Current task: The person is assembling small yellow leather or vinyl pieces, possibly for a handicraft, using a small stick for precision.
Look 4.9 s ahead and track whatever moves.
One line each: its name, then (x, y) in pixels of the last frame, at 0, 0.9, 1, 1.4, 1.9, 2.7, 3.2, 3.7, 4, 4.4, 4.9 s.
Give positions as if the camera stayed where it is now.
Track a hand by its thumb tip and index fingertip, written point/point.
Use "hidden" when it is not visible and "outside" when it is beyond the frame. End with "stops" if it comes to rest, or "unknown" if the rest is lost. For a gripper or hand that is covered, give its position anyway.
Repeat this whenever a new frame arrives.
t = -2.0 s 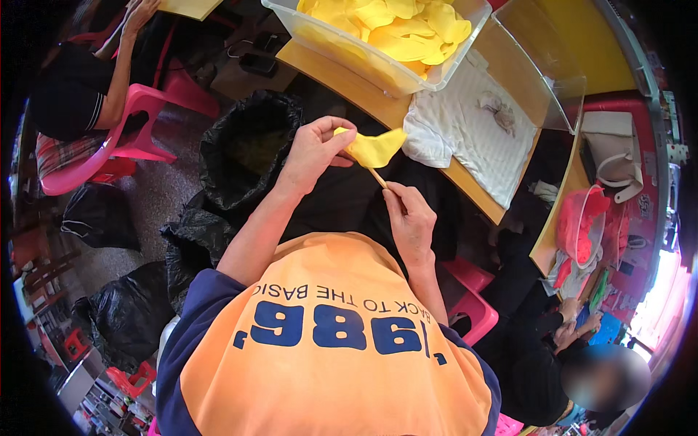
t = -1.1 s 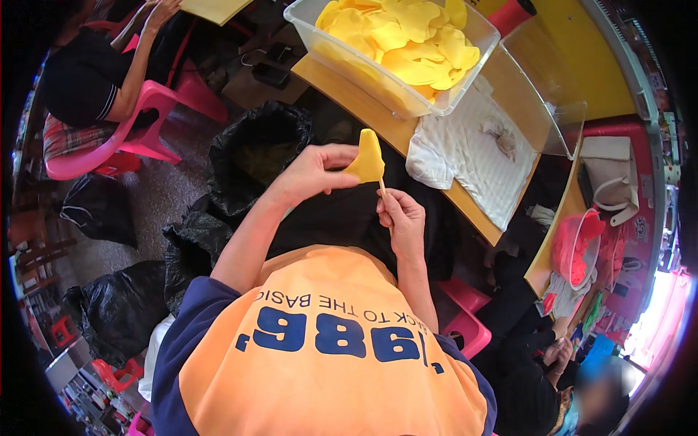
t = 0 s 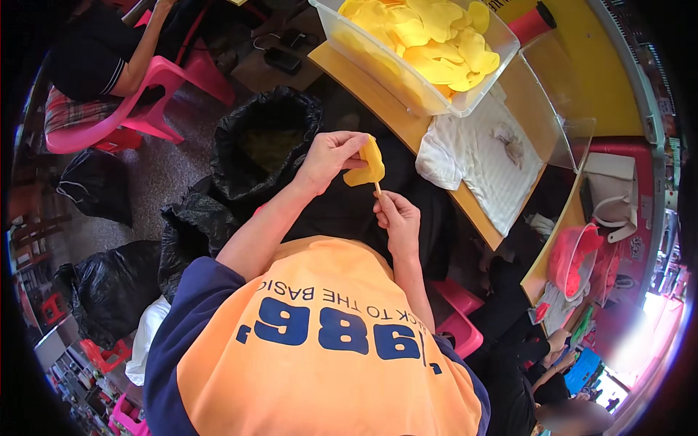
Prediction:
yellow fabric pouch: (369, 162) (362, 158) (365, 160) (363, 169) (376, 197) (346, 208) (342, 209) (347, 217) (348, 214) (346, 216) (360, 186)
thin wooden stick: (378, 189) (472, 168) (475, 158) (465, 151) stops
small clear plastic bag of brownish filling: (509, 145) (509, 145) (509, 145) (509, 143) (472, 169) (382, 198) (381, 198) (385, 215) (387, 202) (385, 203) (398, 208)
left hand: (365, 137)/(371, 142) (354, 139)/(357, 142) (357, 142)/(360, 144) (356, 148)/(362, 151) (377, 167)/(385, 175) (372, 196)/(371, 198) (367, 210)/(376, 197) (369, 223)/(384, 209) (372, 216)/(385, 201) (372, 218)/(389, 197) (363, 167)/(371, 171)
right hand: (382, 196)/(376, 193) (466, 198)/(461, 196) (475, 190)/(472, 189) (510, 150)/(522, 144) (487, 172)/(484, 161) (404, 184)/(396, 176) (403, 198)/(401, 176) (409, 197)/(403, 192) (407, 203)/(400, 192) (409, 198)/(397, 184) (420, 203)/(411, 187)

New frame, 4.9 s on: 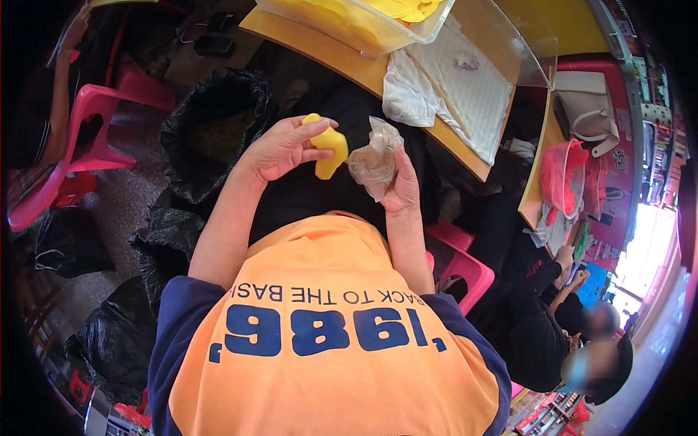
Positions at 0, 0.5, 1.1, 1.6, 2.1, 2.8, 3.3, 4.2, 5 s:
yellow fabric pouch: (328, 145) (326, 141) (324, 141) (323, 141) (329, 144) (329, 136) (337, 137) (344, 130) (345, 127)
small clear plastic bag of brownish filling: (374, 159) (374, 160) (368, 167) (368, 168) (369, 167) (363, 165) (364, 161) (360, 164) (356, 161)
left hand: (327, 123)/(336, 126) (320, 119)/(334, 122) (320, 116)/(334, 122) (318, 116)/(333, 122) (330, 126)/(340, 130) (342, 144)/(343, 129) (346, 152)/(347, 137) (346, 137)/(348, 134) (347, 135)/(348, 134)
right hand: (398, 148)/(383, 134) (375, 160)/(370, 141) (363, 170)/(361, 155) (364, 172)/(361, 158) (359, 168)/(358, 155) (353, 162)/(357, 151) (347, 156)/(355, 152) (357, 149)/(359, 141) (361, 142)/(356, 139)

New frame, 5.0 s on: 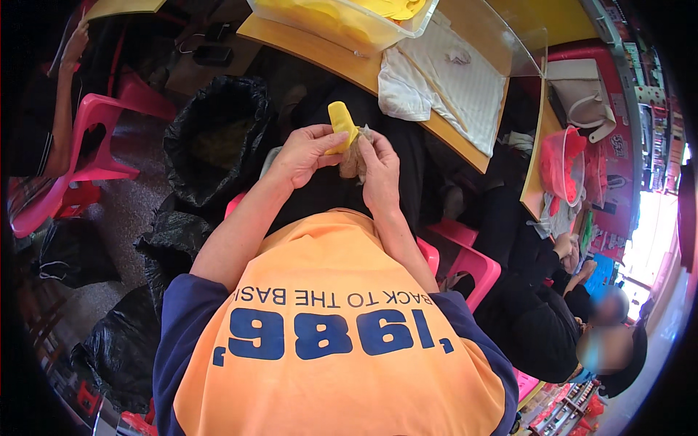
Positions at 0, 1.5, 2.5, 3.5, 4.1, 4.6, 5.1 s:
yellow fabric pouch: (342, 125) (345, 138) (346, 139) (343, 147) (334, 162) (329, 144) (344, 120)
small clear plastic bag of brownish filling: (354, 156) (364, 154) (361, 159) (357, 178) (346, 174) (361, 156) (365, 136)
left hand: (345, 133)/(346, 132) (353, 138)/(357, 153) (343, 129)/(347, 132) (355, 149)/(357, 158) (343, 146)/(355, 160) (323, 112)/(358, 145) (350, 134)/(348, 139)
right hand: (359, 139)/(354, 136) (353, 148)/(358, 146) (362, 146)/(357, 134) (351, 147)/(350, 145) (355, 178)/(339, 148) (350, 164)/(348, 138) (360, 149)/(355, 136)

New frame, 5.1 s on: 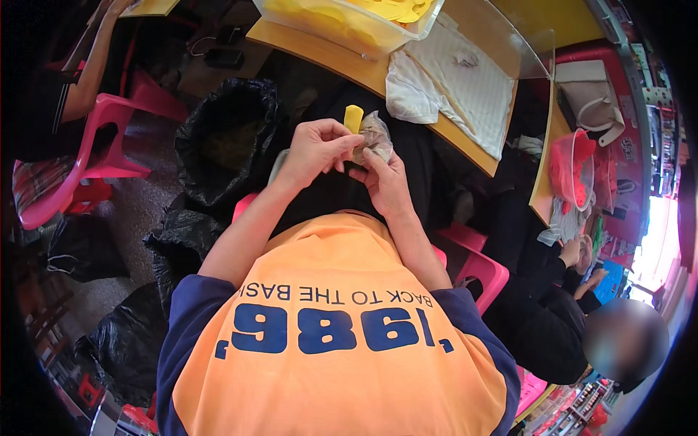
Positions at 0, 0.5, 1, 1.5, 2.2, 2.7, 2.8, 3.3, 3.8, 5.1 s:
yellow fabric pouch: (352, 122) (348, 137) (349, 118) (346, 153) (350, 155) (351, 156) (352, 155) (353, 154) (359, 144) (360, 134)
small clear plastic bag of brownish filling: (373, 138) (372, 144) (369, 135) (369, 139) (368, 152) (367, 155) (368, 156) (372, 155) (376, 149) (384, 142)
left hand: (358, 136)/(356, 141) (348, 149)/(341, 145) (341, 142)/(346, 123) (342, 152)/(341, 143) (344, 142)/(347, 142) (351, 140)/(350, 143) (352, 141)/(351, 143) (355, 141)/(353, 142) (362, 135)/(357, 135) (361, 132)/(362, 123)
right hand: (368, 151)/(363, 138) (363, 145)/(363, 138) (358, 137)/(357, 129) (359, 147)/(361, 138) (358, 149)/(361, 143) (356, 155)/(362, 149) (358, 153)/(363, 148) (360, 152)/(367, 147) (366, 145)/(367, 139) (371, 140)/(374, 131)

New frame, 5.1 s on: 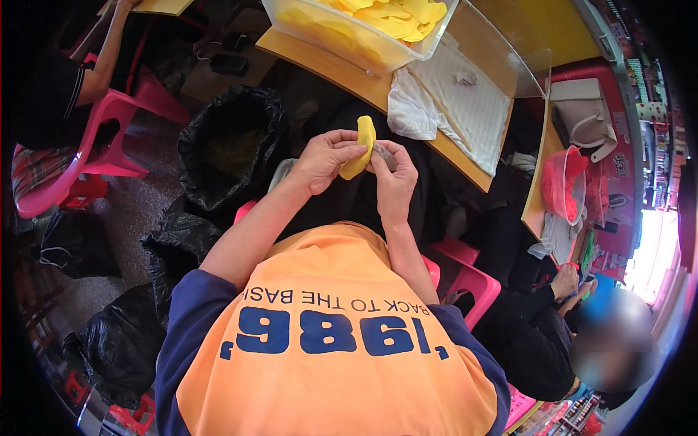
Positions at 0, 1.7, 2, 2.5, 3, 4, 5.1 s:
yellow fabric pouch: (361, 148) (355, 147) (357, 145) (357, 144) (356, 145) (354, 136) (418, 100)
small clear plastic bag of brownish filling: (384, 157) (370, 153) (373, 150) hidden hidden (369, 136) hidden
left hand: (362, 146)/(363, 137) (361, 143)/(362, 137) (361, 136)/(362, 132) (362, 137)/(363, 135) (361, 139)/(362, 132) (355, 128)/(359, 126) (350, 126)/(367, 129)
right hand: (372, 154)/(375, 146) (370, 151)/(380, 139) (373, 145)/(380, 141) (363, 154)/(364, 142) (372, 147)/(377, 136) (369, 152)/(374, 136) (429, 118)/(432, 109)

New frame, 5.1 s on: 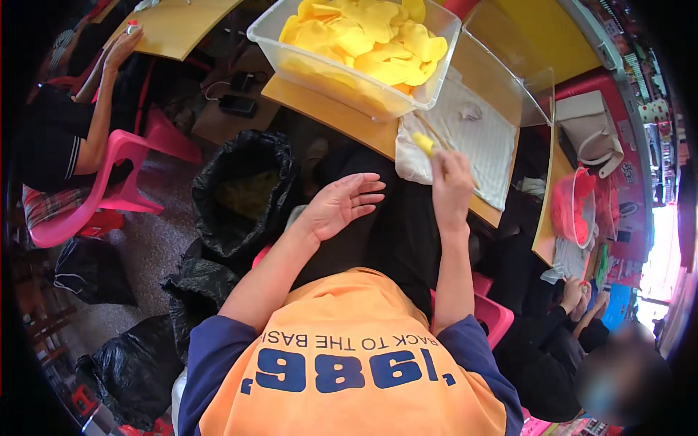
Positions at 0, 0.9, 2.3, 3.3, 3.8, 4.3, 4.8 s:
yellow fabric pouch: (423, 143) (363, 171) (375, 176) (381, 183) (362, 202) (361, 190) (363, 182)
small clear plastic bag of brownish filling: hidden (385, 172) (391, 178) (397, 184) (368, 202) hidden hidden
left hand: (358, 175)/(374, 175) (362, 177)/(370, 169) (375, 183)/(382, 173) (377, 185)/(385, 176) (366, 177)/(377, 188) stops
right hand: (435, 161)/(437, 151) (382, 190)/(390, 180) (386, 190)/(390, 186) (397, 193)/(399, 186) (384, 215)/(381, 206) (369, 212)/(373, 198) (374, 193)/(377, 191)

